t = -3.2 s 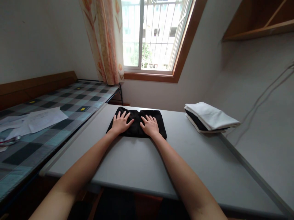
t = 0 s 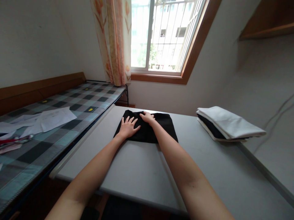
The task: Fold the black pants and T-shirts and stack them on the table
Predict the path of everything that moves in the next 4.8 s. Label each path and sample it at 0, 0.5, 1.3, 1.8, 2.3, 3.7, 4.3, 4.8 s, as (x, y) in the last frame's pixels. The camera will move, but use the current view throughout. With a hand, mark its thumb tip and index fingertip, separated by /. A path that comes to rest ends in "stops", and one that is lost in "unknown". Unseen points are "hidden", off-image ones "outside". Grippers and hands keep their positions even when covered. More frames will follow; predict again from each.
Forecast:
black T-shirt with pink lettering: (146, 128) (146, 128) (145, 127) (146, 127) (146, 126) (163, 125) (162, 125) (161, 123)
left hand: (140, 126)/(138, 119) (140, 127)/(138, 119) (127, 119)/(122, 117) (127, 124)/(123, 123) unknown
right hand: (140, 113)/(141, 113) (145, 116)/(146, 114) (158, 121)/(159, 119) (168, 130)/(171, 123) (164, 134)/(161, 127) (174, 132)/(171, 129) (181, 127)/(179, 120) (175, 132)/(176, 124)

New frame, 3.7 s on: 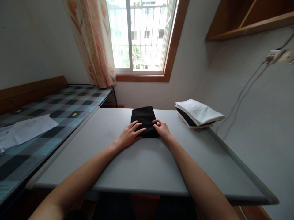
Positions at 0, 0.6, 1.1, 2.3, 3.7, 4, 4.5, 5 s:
left hand: (141, 137)/(146, 129) (134, 125)/(133, 120) (130, 128)/(129, 118) (129, 127)/(130, 122) (131, 129)/(136, 124) (138, 131)/(142, 120) (135, 131)/(139, 122) (133, 128)/(138, 122)
right hand: (154, 125)/(152, 123) (159, 120)/(157, 114) (156, 125)/(157, 118) (155, 126)/(156, 125) (155, 124)/(153, 117) (142, 131)/(142, 119) (145, 131)/(145, 120) (150, 129)/(145, 120)

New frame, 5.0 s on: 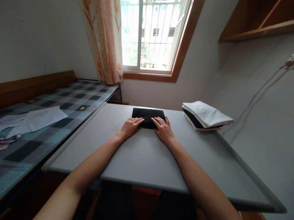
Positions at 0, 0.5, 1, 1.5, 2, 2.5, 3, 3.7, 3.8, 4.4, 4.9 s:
black T-shirt with pink lettering: (148, 117) (147, 116) (145, 118) (148, 118) (150, 120) (150, 121) (149, 120) (155, 119) (164, 115) (212, 109) (210, 107)
left hand: (139, 125)/(144, 120) (144, 127)/(147, 120) (141, 122)/(144, 116) (138, 124)/(143, 115) (136, 118)/(137, 112) (137, 113)/(134, 111) (136, 113)/(133, 111) (127, 108)/(133, 113) (129, 111)/(133, 117) (135, 122)/(135, 124) (136, 123)/(136, 124)
right hand: (156, 128)/(151, 118) (152, 126)/(148, 121) (149, 127)/(150, 118) (158, 122)/(157, 118) (167, 116)/(168, 109) (168, 116)/(169, 110) (163, 114)/(164, 106) (154, 113)/(152, 108) (163, 106)/(161, 102) (200, 102)/(199, 103) (194, 105)/(196, 105)

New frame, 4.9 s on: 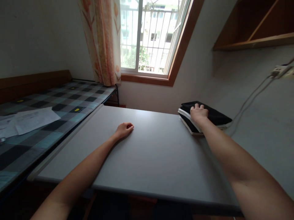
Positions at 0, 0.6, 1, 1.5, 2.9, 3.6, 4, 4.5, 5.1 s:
black T-shirt with pink lettering: (207, 112) (208, 113) (208, 113) (208, 113) (208, 113) (208, 113) (208, 113) (207, 113) (207, 104)
left hand: (133, 127)/(133, 128) (134, 127)/(134, 128) (134, 127)/(134, 129) (137, 132)/(136, 123) unknown
right hand: (191, 110)/(192, 109) (185, 116)/(196, 107) (184, 113)/(185, 111) (166, 129)/(166, 132) unknown

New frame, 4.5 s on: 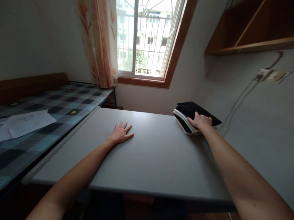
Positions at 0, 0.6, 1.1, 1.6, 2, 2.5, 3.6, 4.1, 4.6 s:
black T-shirt with pink lettering: (198, 113) (198, 105) (169, 96) (137, 129) (136, 125) (136, 126) (135, 128) (132, 133) (130, 134)
left hand: (134, 135)/(132, 125) (133, 134)/(131, 125) (138, 134)/(139, 126) (125, 124)/(125, 120) (132, 132)/(132, 124) (119, 119)/(121, 116) (130, 142)/(131, 142) (124, 130)/(126, 126) (124, 116)/(126, 116)
right hand: (188, 118)/(196, 114) (202, 108)/(206, 108) (176, 97)/(181, 95) (150, 114)/(150, 121) (153, 127)/(154, 123) (159, 123)/(157, 124) (154, 131)/(151, 123) (145, 134)/(144, 134) (145, 131)/(145, 121)

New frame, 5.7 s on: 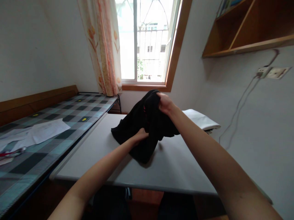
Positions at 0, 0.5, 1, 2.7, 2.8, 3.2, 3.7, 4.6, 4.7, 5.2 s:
black T-shirt with pink lettering: (146, 125) (152, 138) (142, 131) (112, 130) (111, 130) (106, 127) stops
white T-shirt: (201, 119) (201, 119) (201, 119) (201, 119) (201, 119) (196, 118) (194, 116) (147, 128) (146, 133) (144, 145)
left hand: (154, 133)/(152, 129) (162, 135)/(159, 129) (141, 130)/(140, 124) (122, 120)/(117, 111) (122, 125)/(118, 115) (125, 126)/(117, 118) (125, 123)/(115, 117) (148, 125)/(146, 117) (148, 126)/(146, 119) (149, 141)/(152, 126)
right hand: (154, 93)/(154, 95) (155, 101)/(154, 102) (161, 110)/(161, 111) unknown

